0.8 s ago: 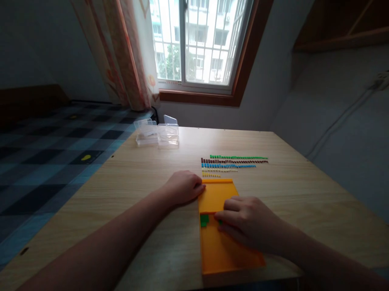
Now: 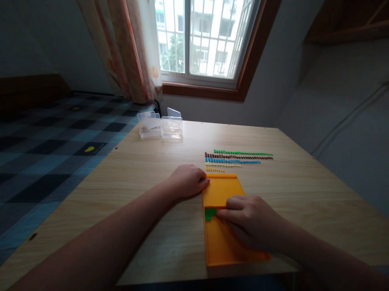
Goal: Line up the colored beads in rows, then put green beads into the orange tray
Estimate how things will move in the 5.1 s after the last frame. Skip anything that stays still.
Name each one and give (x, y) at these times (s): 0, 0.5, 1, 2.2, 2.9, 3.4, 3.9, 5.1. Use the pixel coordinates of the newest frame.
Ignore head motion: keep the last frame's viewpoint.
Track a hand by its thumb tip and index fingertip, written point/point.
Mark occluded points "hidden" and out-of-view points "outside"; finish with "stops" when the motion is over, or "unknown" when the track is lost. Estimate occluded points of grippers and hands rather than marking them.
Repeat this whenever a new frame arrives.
green bead: (215, 151) (215, 151) (215, 151) (210, 148) (221, 225) (220, 230) (214, 219) (215, 217)
right hand: (226, 220)/(218, 221) (227, 215)/(219, 217) (235, 164)/(229, 161) (210, 148)/(210, 148) (226, 225)/(222, 230) (229, 233)/(227, 240) (224, 225)/(216, 227) (224, 228)/(222, 230)

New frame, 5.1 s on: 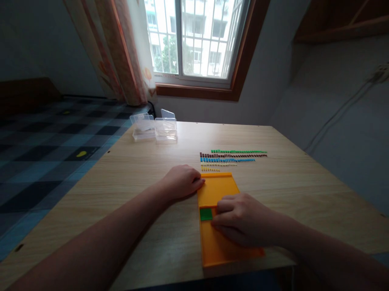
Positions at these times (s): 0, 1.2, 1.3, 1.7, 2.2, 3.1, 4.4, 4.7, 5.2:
green bead: (212, 151) (212, 151) (212, 151) (210, 151) (208, 152) (206, 151) hidden (221, 216) (214, 210)
left hand: (203, 181)/(194, 187) (199, 167)/(188, 176) (199, 167)/(188, 176) (199, 167)/(188, 176) (199, 167)/(188, 177) (199, 168)/(189, 177) (201, 169)/(188, 177) (201, 170)/(187, 178) (203, 178)/(190, 184)
right hand: (219, 227)/(217, 230) (225, 147)/(222, 148) (221, 146)/(220, 147) (213, 150)/(211, 150) (210, 150)/(208, 150) (208, 149)/(207, 151) (223, 214)/(223, 220) (221, 213)/(226, 220) (222, 217)/(220, 219)

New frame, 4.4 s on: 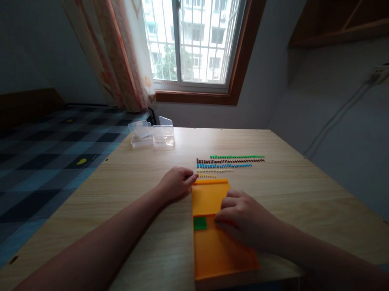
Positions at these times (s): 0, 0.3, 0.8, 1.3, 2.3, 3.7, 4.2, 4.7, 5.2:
green bead: hidden (215, 226) (208, 219) (207, 220) (207, 220) hidden hidden hidden hidden
green bead: (211, 157) (211, 157) (211, 157) (211, 157) (211, 157) (209, 152) (212, 179) (219, 234) (219, 231)
left hand: (197, 176)/(185, 185) (197, 177)/(184, 186) (199, 186)/(186, 191) stops
right hand: (218, 223)/(218, 229) (216, 222)/(221, 230) (217, 226)/(215, 228) (216, 226)/(213, 230) (217, 225)/(217, 227) (209, 152)/(208, 153) (228, 228)/(226, 235) (224, 229)/(223, 226) (227, 251)/(224, 240)

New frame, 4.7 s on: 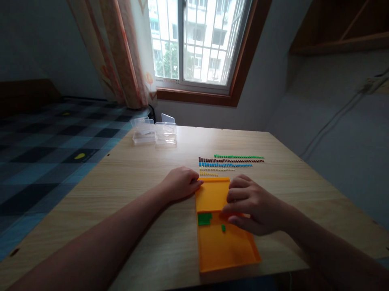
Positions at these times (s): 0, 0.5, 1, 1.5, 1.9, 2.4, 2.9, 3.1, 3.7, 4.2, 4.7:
green bead: (224, 229) (222, 226) (218, 215) (214, 215) stops
right hand: (229, 224)/(227, 221) (231, 245)/(227, 235) (224, 220)/(221, 219) (224, 221)/(219, 221) (222, 221)/(217, 220) (222, 221)/(216, 220) (237, 181)/(231, 184) (234, 163)/(230, 163) (216, 155)/(214, 154) (215, 155)/(214, 154) (216, 151)/(214, 151)

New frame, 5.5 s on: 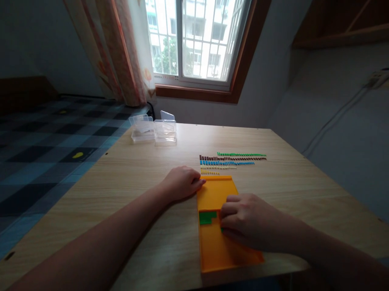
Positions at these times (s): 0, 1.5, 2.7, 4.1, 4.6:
green bead: (222, 230) (216, 222) (214, 222) hidden hidden
right hand: (224, 231)/(229, 235) (223, 228)/(224, 229) (223, 232)/(218, 233) (220, 151)/(219, 150) (220, 154)/(217, 152)

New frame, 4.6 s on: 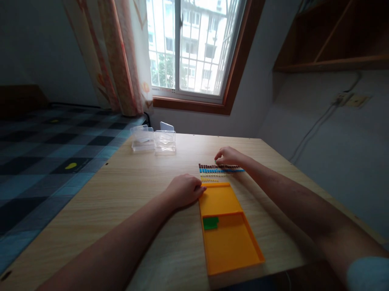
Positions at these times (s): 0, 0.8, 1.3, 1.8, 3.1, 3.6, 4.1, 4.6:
green bead: (216, 162) (216, 159) (232, 222) (229, 222) (223, 218) stops
right hand: (218, 163)/(215, 161) (216, 159)/(214, 159) (236, 226)/(233, 229) (231, 228)/(237, 231) (225, 228)/(230, 230) (230, 224)/(231, 229) stops

